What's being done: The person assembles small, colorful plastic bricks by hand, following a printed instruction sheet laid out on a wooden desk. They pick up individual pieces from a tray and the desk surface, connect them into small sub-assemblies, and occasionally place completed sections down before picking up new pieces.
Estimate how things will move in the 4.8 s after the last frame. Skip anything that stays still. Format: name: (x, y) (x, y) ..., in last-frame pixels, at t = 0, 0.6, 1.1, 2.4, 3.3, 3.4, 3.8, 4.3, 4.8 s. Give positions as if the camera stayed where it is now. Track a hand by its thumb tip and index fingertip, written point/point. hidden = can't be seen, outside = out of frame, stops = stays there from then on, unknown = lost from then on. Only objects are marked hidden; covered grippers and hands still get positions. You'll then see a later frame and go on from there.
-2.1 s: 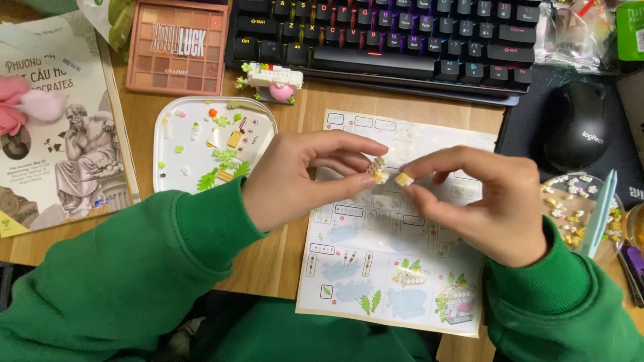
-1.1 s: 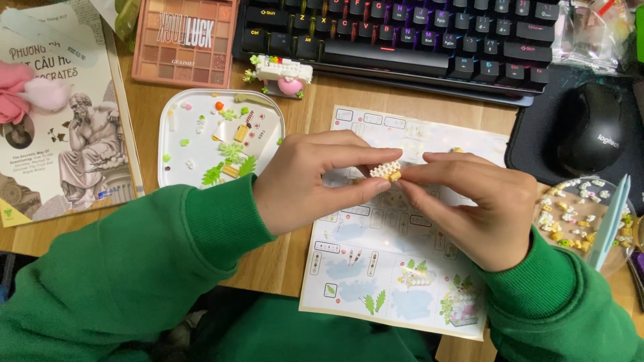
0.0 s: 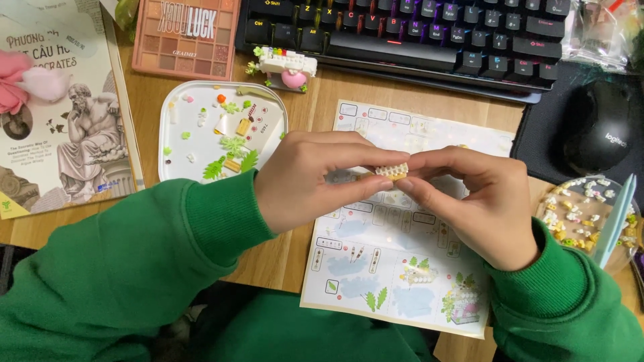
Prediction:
white and yellow brick sub-assembly: (391, 171) (392, 175) (396, 167) (402, 162) (401, 162) (401, 162) (401, 165) (399, 166) (400, 180)
left hand: (388, 184)/(406, 157) (386, 187)/(404, 163) (391, 179)/(404, 154) (391, 174)/(406, 146) (389, 171)/(401, 147) (390, 172)/(400, 149) (390, 171)/(403, 147) (390, 171)/(408, 151) (392, 180)/(410, 168)
right hand: (403, 182)/(405, 166) (402, 183)/(403, 168) (405, 180)/(410, 165) (410, 178)/(411, 163) (407, 185)/(414, 158) (406, 184)/(414, 159) (405, 184)/(414, 169) (408, 179)/(411, 163) (410, 191)/(408, 180)

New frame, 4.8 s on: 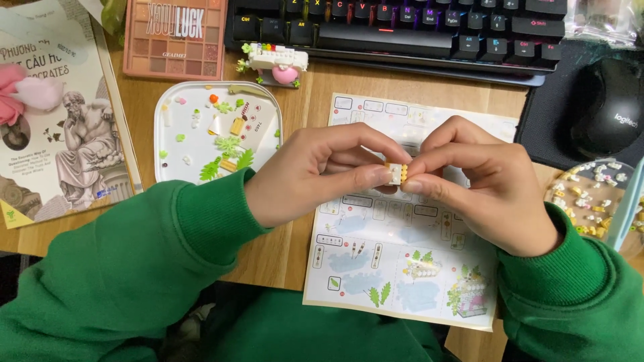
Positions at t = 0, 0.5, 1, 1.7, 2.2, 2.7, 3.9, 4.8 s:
left hand: (386, 175)/(405, 161) (389, 199)/(405, 163) (385, 184)/(399, 163) (384, 182)/(395, 167) (390, 189)/(398, 161) (388, 185)/(395, 144) (386, 189)/(390, 150) (388, 186)/(397, 144)
right hand: (408, 185)/(406, 174) (405, 188)/(407, 184) (404, 181)/(394, 170) (401, 183)/(392, 178) (398, 186)/(396, 178) (396, 185)/(401, 166) (403, 189)/(409, 165) (425, 172)/(417, 156)

